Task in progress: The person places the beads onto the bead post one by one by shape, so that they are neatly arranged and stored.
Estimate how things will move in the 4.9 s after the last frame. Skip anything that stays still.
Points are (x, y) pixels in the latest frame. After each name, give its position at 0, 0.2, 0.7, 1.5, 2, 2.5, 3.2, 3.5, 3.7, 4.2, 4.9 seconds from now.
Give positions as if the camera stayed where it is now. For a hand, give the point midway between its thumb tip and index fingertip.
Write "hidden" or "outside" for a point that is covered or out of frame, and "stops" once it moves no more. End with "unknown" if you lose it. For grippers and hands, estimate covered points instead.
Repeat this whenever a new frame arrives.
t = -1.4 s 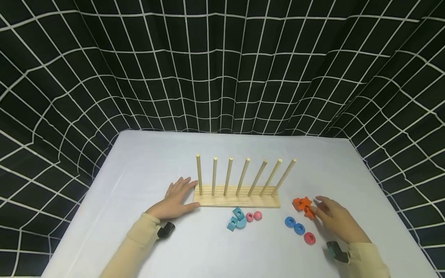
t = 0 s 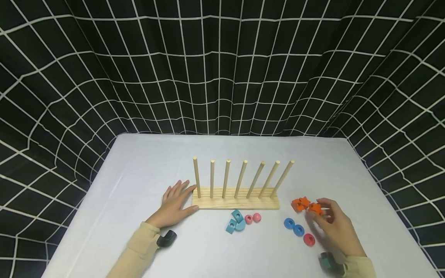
orange star bead: (315, 208) (319, 199) (315, 176) (294, 159) (287, 168) (283, 177) (271, 196) stops
right hand: (318, 207) (320, 199) (314, 176) (297, 161) (292, 167) (289, 174) (276, 196) (275, 197) (275, 197) (275, 198) (313, 198)

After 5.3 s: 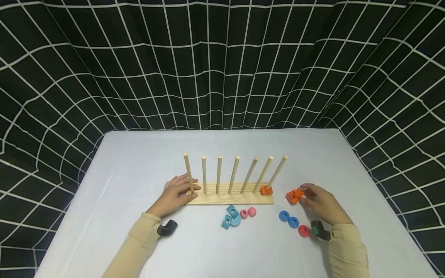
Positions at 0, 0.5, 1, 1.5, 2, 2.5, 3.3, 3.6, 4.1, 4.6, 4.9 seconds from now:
orange star bead: (298, 193) (298, 194) (298, 192) (302, 188) (306, 163) (297, 155) (288, 156) (284, 158) (279, 168) (271, 182) (269, 186)
right hand: (304, 195) (302, 195) (303, 194) (307, 189) (310, 166) (301, 157) (294, 160) (288, 162) (288, 163) (280, 182) (276, 185)

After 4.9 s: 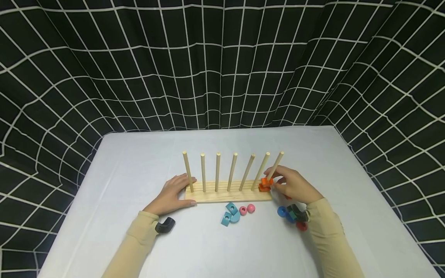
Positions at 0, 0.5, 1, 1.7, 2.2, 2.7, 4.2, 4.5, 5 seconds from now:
orange star bead: (288, 194) (288, 194) (288, 194) (290, 192) (293, 175) (296, 149) (271, 176) (268, 180) (268, 180)
right hand: (273, 182) (273, 184) (288, 184) (289, 196) (292, 176) (298, 146) (275, 177) (273, 181) (270, 181)

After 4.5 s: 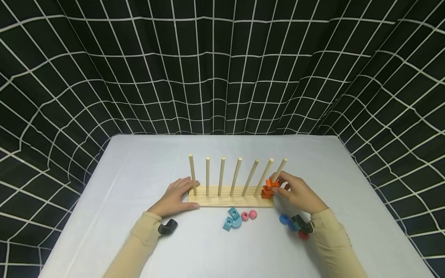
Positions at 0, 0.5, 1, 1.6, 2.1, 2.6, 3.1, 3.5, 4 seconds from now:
red round bead: (304, 235) (304, 235) (304, 235) (304, 235) (308, 228) (297, 189) (277, 162) (270, 163) (266, 172)
right hand: (276, 187) (273, 187) (289, 201) (304, 232) (311, 230) (300, 193) (281, 165) (274, 164) (268, 173)

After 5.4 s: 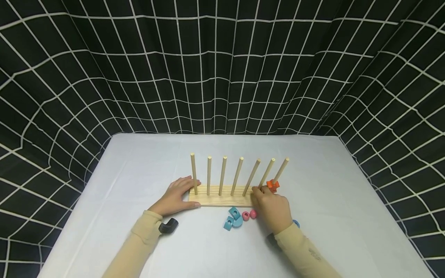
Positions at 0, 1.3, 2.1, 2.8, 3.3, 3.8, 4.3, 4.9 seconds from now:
blue round bead: (296, 224) hidden (292, 224) (294, 185) (278, 163) (271, 161) (265, 172) (260, 184)
right hand: (261, 193) (272, 211) (295, 225) (298, 189) (283, 169) (275, 165) (269, 177) (261, 192)

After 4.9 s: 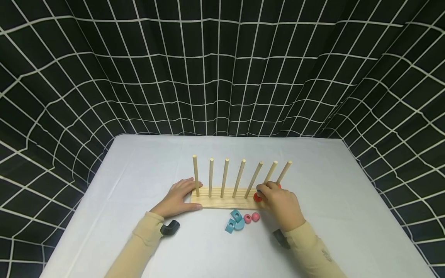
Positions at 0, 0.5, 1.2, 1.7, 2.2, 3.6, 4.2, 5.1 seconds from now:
blue round bead: (262, 186) (258, 194) (259, 195) (259, 195) (259, 195) (259, 195) (259, 195) hidden
blue round bead: (287, 222) (287, 222) (287, 222) (287, 222) (286, 223) (272, 166) (265, 179) (258, 194)
right hand: (263, 194) (262, 196) (281, 203) (289, 226) (289, 225) (275, 167) (265, 190) (262, 195)

